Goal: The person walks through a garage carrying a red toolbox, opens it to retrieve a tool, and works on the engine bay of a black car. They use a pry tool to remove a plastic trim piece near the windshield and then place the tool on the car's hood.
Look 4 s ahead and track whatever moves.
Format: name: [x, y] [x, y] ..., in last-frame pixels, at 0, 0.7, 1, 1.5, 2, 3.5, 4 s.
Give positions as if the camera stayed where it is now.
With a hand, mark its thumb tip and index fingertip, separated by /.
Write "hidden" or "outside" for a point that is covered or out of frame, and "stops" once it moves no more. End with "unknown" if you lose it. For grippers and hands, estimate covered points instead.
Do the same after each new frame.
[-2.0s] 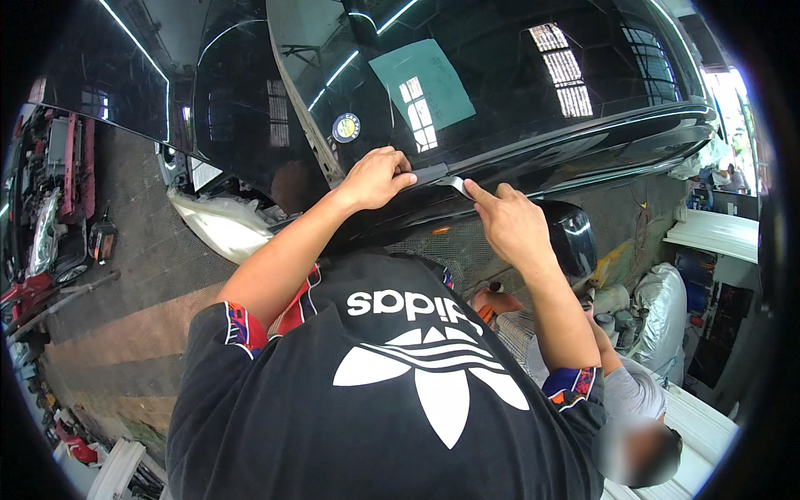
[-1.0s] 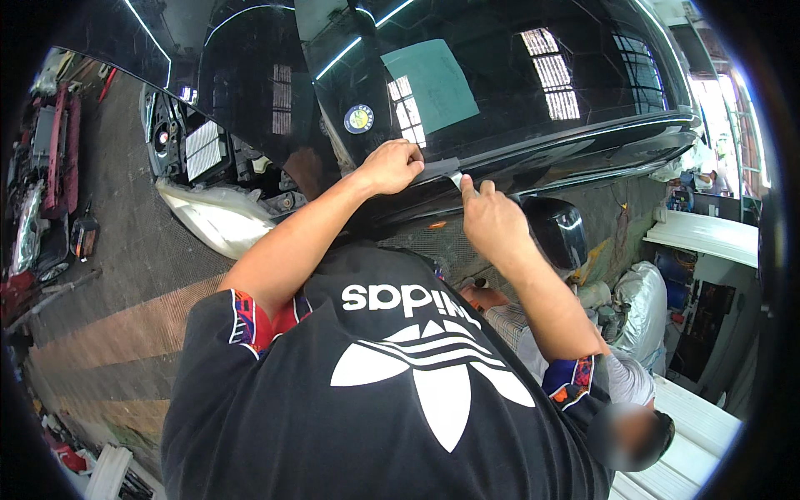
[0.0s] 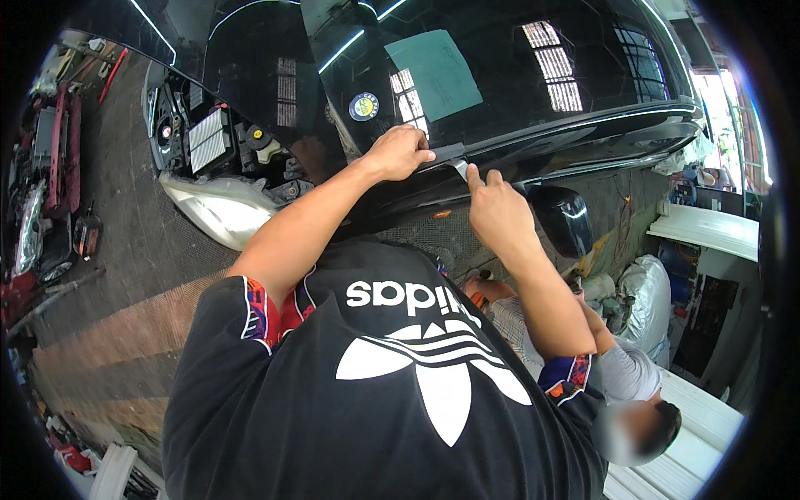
metal pry tool: [462, 169] [442, 173] [435, 175] [430, 181] [422, 182] [391, 189] [419, 236]
black plastic trim piece: [439, 154] [441, 154] [442, 155] [441, 156] [439, 157] [433, 150] [410, 146]
left hand: [431, 155]/[420, 150] [433, 155]/[423, 152] [432, 157]/[422, 151] [432, 158]/[420, 153] [430, 156]/[419, 152] [423, 164]/[413, 149] [410, 162]/[401, 145]
right hand: [483, 197]/[479, 169] [460, 199]/[461, 174] [451, 200]/[454, 176] [442, 222]/[446, 187] [437, 205]/[439, 182] [398, 216]/[405, 189] [432, 255]/[428, 237]

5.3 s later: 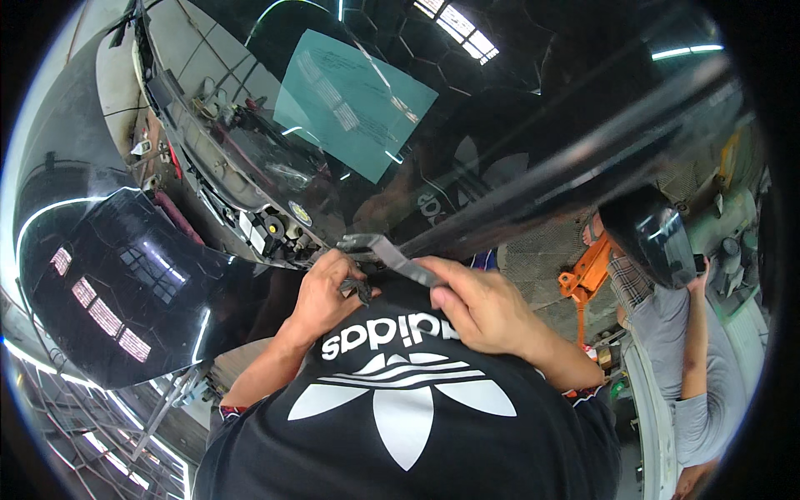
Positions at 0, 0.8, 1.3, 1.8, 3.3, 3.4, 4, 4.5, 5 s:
metal pry tool: [402, 264] [393, 245] [391, 242] [358, 264] [382, 197] [373, 189] [361, 179] [413, 194] [331, 117]
black plastic trim piece: [359, 287] [355, 300] [342, 305] [362, 270] [355, 247] [359, 247] [353, 244] [328, 254] [331, 253]
left hand: [370, 295]/[355, 279] [361, 304]/[350, 280] [357, 312]/[343, 297] [370, 286]/[351, 259] [321, 247]/[313, 236] [327, 252]/[320, 241] [322, 246]/[315, 236] [307, 243]/[303, 226] [316, 246]/[312, 237]
right hand: [439, 292]/[423, 258] [424, 292]/[407, 241] [421, 286]/[405, 238] [385, 293]/[393, 264] [394, 222]/[403, 222] [386, 215]/[394, 214] [379, 210]/[388, 210] [417, 217]/[429, 218] [344, 145]/[357, 140]

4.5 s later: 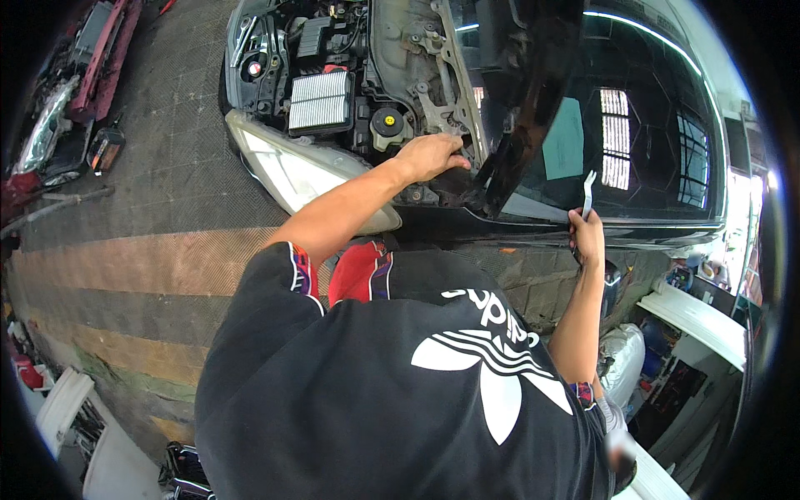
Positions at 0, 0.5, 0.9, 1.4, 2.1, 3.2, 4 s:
metal pry tool: [588, 200] [588, 149] hidden hidden hidden [565, 88] [382, 286]
black plastic trim piece: [465, 187] [460, 189] [466, 178] [463, 177] [458, 161] [375, 96] [199, 278]
left hand: [467, 165]/[453, 151] [451, 173]/[435, 164] [448, 175]/[431, 168] [442, 175]/[423, 168] [430, 142]/[419, 145] [329, 71]/[332, 70] [167, 302]/[174, 292]
right hand: [572, 210]/[573, 214] [572, 157]/[573, 160] [568, 142]/[569, 146] [566, 125]/[565, 130] [556, 70]/[558, 82] [554, 95]/[545, 98] [383, 294]/[393, 292]

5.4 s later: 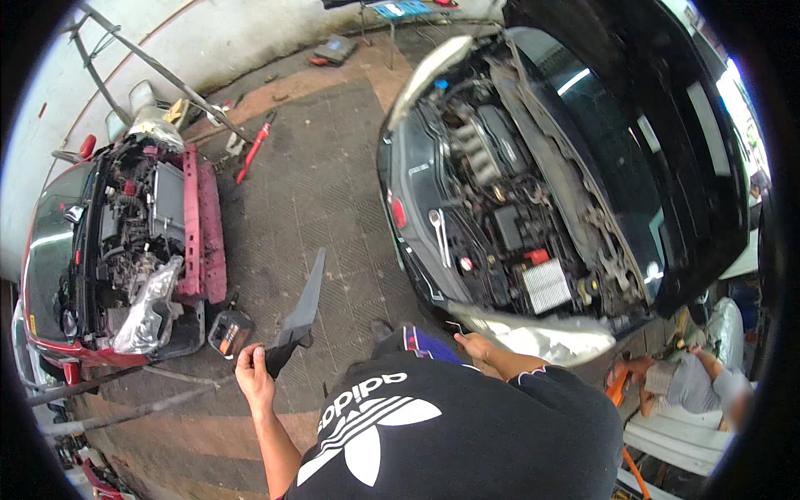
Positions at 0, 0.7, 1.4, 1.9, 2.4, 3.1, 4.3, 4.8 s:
metal pry tool: [456, 329] [415, 174] [383, 82] [411, 78] [432, 76] hidden hidden hidden
black plastic trim piece: [298, 325] [252, 119] [273, 51] [321, 4] outside outside hidden hidden
left hand: [258, 349]/[261, 347] [224, 125]/[226, 128] [252, 52]/[252, 56] [310, 3]/[308, 6] outside outside [376, 34]/[378, 37] [375, 72]/[381, 75]
right hand: [454, 336]/[460, 350] [382, 222]/[388, 229] [385, 86]/[387, 91] [390, 99]/[389, 102] [424, 78]/[424, 81] [453, 9]/[451, 9] [310, 114]/[308, 120] [267, 145]/[268, 146]

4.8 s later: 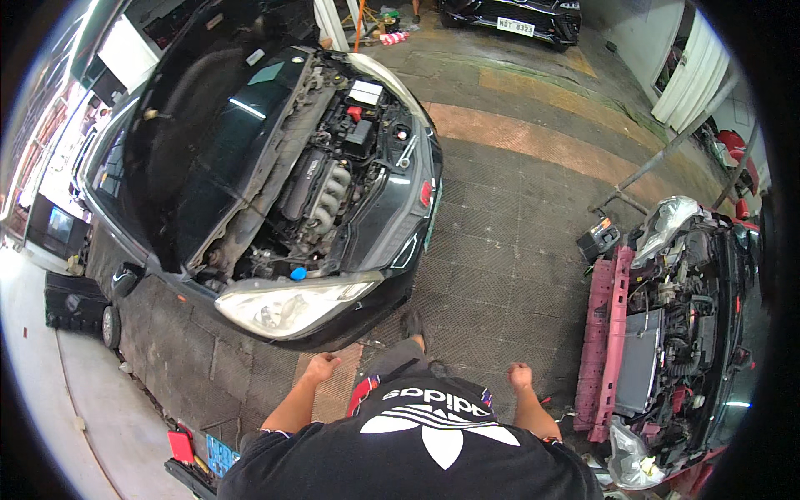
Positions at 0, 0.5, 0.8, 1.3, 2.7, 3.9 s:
silver wrenches: [408, 152] [408, 152] [420, 144] [414, 151] [437, 27] [389, 34]
left hand: [341, 360]/[335, 360] [415, 224]/[402, 226] [434, 172]/[421, 167] [404, 170]/[399, 170] [436, 43]/[429, 47] [393, 42]/[391, 46]
right hand: [513, 362]/[510, 364] [553, 299]/[551, 303] [585, 289]/[585, 294] [602, 189]/[603, 192] [442, 37]/[436, 36] [464, 40]/[465, 44]

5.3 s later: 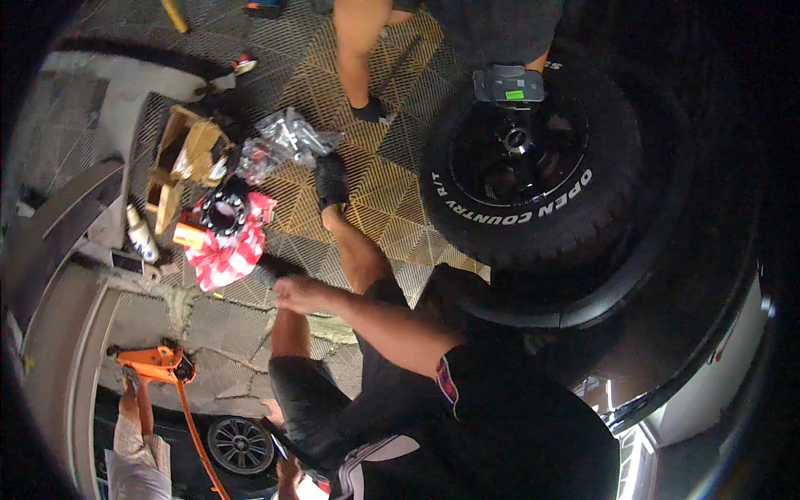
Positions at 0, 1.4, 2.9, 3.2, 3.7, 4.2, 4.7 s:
silver wrenches: [279, 446] hidden [242, 406] [247, 417] [265, 439] [256, 427] [262, 432]
left hand: [295, 454]/[292, 457] [295, 320]/[294, 326] [263, 418]/[257, 405] [265, 428]/[262, 421] [279, 446]/[280, 445] [273, 436]/[273, 431] [278, 439]/[278, 435]
right hand: [275, 305]/[275, 293] [282, 304]/[290, 301] unknown

